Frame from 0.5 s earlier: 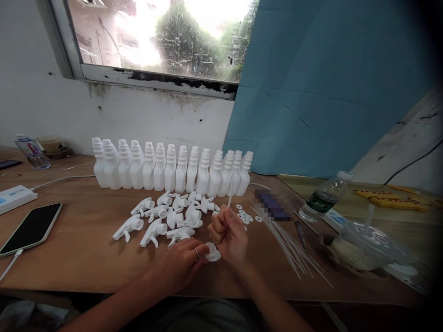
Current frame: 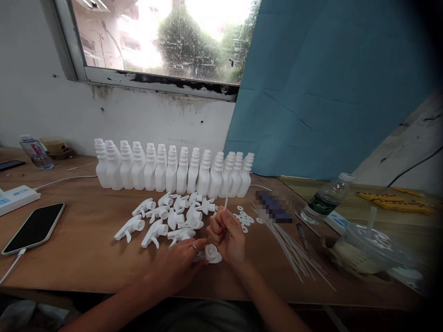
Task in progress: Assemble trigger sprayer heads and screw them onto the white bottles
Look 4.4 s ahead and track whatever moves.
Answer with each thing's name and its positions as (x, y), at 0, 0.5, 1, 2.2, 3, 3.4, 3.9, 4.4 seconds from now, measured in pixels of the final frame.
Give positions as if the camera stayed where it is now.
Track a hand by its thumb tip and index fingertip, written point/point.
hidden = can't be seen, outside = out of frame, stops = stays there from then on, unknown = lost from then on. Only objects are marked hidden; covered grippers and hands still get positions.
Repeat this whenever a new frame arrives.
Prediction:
white trigger sprayer head: (211, 255) (207, 257) (208, 257) (302, 254) (302, 220) (300, 219) (296, 218) (304, 190)
white plastic bottle: (102, 167) (102, 167) (102, 167) hidden hidden (136, 189) (154, 207) (235, 258)
thin translucent dip tube: (224, 212) (214, 219) (213, 216) (258, 217) (233, 211) (229, 210) (234, 228) hidden
left hand: (202, 260)/(210, 244) (203, 260)/(205, 253) (201, 261)/(206, 255) unknown
right hand: (224, 210)/(226, 228) (217, 217)/(215, 236) (214, 217)/(214, 237) (280, 250)/(302, 244) (296, 225)/(286, 216) (298, 223)/(285, 215) (287, 220)/(281, 208) (283, 201)/(283, 195)

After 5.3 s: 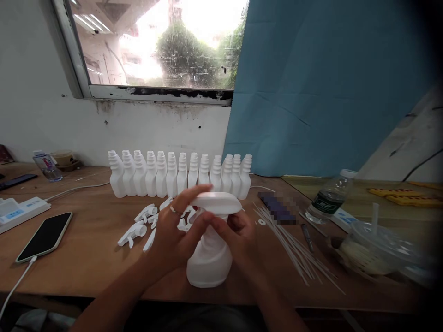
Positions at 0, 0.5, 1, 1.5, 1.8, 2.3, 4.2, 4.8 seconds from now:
white trigger sprayer head: (217, 204) (221, 201) (217, 203) (214, 204) (210, 205) (208, 208) (7, 51) (84, 150)
white plastic bottle: (209, 257) (210, 256) (204, 258) (196, 259) (192, 261) (189, 270) (80, 140) (98, 177)
left hand: (208, 214)/(206, 188) (207, 201)/(216, 194) (204, 203)/(214, 197) (203, 205)/(213, 198) (200, 206)/(210, 199) (197, 208)/(207, 202) (93, 163)/(75, 166) (110, 185)/(96, 186)
right hand: (210, 218)/(210, 215) (220, 218)/(216, 208) (214, 216)/(209, 207) (205, 219)/(213, 208) (209, 219)/(207, 214) (204, 225)/(202, 217) (246, 224)/(240, 206) (233, 247)/(229, 250)

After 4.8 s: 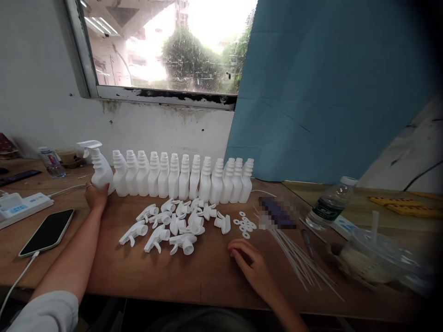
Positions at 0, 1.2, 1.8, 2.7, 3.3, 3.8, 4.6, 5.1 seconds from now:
white trigger sprayer head: (195, 223) (213, 250) (210, 255) stops
thin translucent dip tube: hidden hidden hidden hidden (284, 242) (259, 195) (230, 210) (222, 211)
small white ring gasket: hidden (240, 242) (210, 251) (210, 253) hidden hidden hidden hidden
left hand: (113, 184)/(100, 184) (207, 256)/(214, 241) (204, 261)/(208, 255) (204, 261)/(209, 251) (205, 261)/(212, 252) (205, 261)/(211, 253) (204, 263)/(210, 247) (205, 263)/(208, 251)
right hand: (234, 250)/(229, 252) (244, 243)/(241, 247) (224, 262)/(208, 250) (250, 239)/(245, 233) (288, 239)/(289, 247) (251, 214)/(248, 217) (223, 217)/(224, 234) (217, 218)/(219, 236)

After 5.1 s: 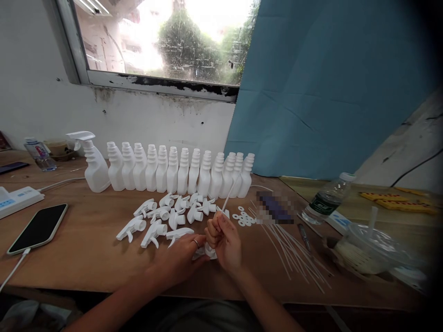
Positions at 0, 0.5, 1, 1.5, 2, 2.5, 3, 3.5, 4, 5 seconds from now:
white trigger sprayer head: (209, 252) (204, 254) (220, 243) (263, 227) (273, 235) (269, 236) (285, 215) (239, 201) (239, 199) (228, 201)
white plastic bottle: (116, 169) (116, 169) (116, 169) (117, 170) (129, 175) (170, 202) (222, 228) (228, 256) (223, 254) (216, 255)
thin translucent dip tube: (224, 207) (215, 211) (171, 209) (219, 206) (201, 207) (230, 231) hidden hidden hidden hidden
left hand: (205, 258)/(208, 246) (207, 258)/(206, 252) (211, 248)/(205, 228) (123, 148)/(111, 147) (141, 180)/(143, 164) (192, 226)/(214, 218) (233, 234)/(244, 204) (242, 240)/(222, 195) (225, 197)/(229, 190) (217, 199)/(220, 190)
right hand: (219, 214)/(221, 232) (214, 217)/(214, 235) (218, 249)/(221, 240) (261, 229)/(258, 218) (274, 236)/(265, 222) (265, 236)/(279, 237) (285, 229)/(267, 187) (227, 209)/(228, 196) (224, 216)/(226, 201) (221, 216)/(215, 208)

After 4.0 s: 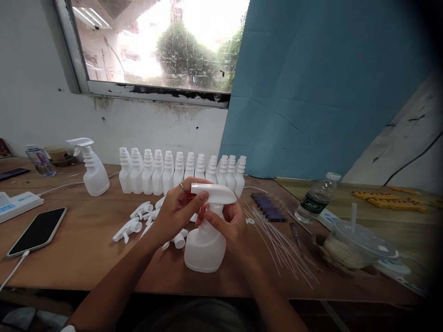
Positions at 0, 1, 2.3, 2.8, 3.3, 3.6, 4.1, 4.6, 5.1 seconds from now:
white trigger sprayer head: (214, 195) (206, 196) (98, 118) (93, 147) stops
white trigger sprayer head: (178, 240) (178, 240) (178, 240) (178, 240) (178, 240) (178, 240) (187, 243) (192, 260) (192, 256)
white plastic bottle: (205, 244) (198, 245) (119, 160) (104, 176) stops
small white ring gasket: hidden hidden hidden hidden hidden (234, 223) (222, 235) (194, 250) (197, 247)
left hand: (208, 194)/(213, 189) (201, 197)/(206, 189) (120, 172)/(108, 160) (110, 180)/(94, 178) (112, 181)/(91, 180) (134, 194)/(131, 192) (186, 248)/(196, 240) (192, 259)/(195, 239) (195, 261)/(196, 254)
right hand: (209, 213)/(212, 199) (206, 213)/(203, 206) (242, 216)/(240, 207) (231, 232)/(227, 230) (232, 232)/(228, 235) (236, 232)/(231, 225) (225, 235)/(221, 234) (204, 259)/(192, 252) (204, 257)/(195, 250)

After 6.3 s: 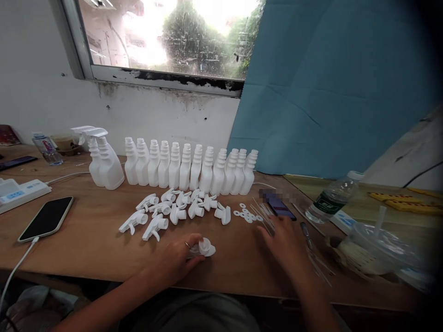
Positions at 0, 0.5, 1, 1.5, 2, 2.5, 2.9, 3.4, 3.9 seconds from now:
white trigger sprayer head: (204, 248) (204, 248) (204, 249) (204, 248) (205, 248) (205, 249) (206, 250) (203, 250) (212, 268)
thin translucent dip tube: hidden (279, 232) (283, 216) (233, 217) (221, 211) (228, 224) (229, 212) (211, 218) (211, 216)
left hand: (199, 256)/(202, 240) (199, 256)/(204, 239) (199, 258)/(204, 239) (201, 258)/(206, 239) (200, 257)/(206, 237) (201, 259)/(204, 239) (202, 261)/(206, 241) (202, 261)/(206, 243) (219, 279)/(214, 250)
right hand: (260, 226)/(264, 222) (276, 232)/(279, 241) (277, 217)/(279, 221) (222, 226)/(219, 230) (208, 238)/(208, 244) (207, 236)/(211, 246) (206, 238)/(209, 246) (204, 238)/(210, 248) (214, 258)/(204, 247)

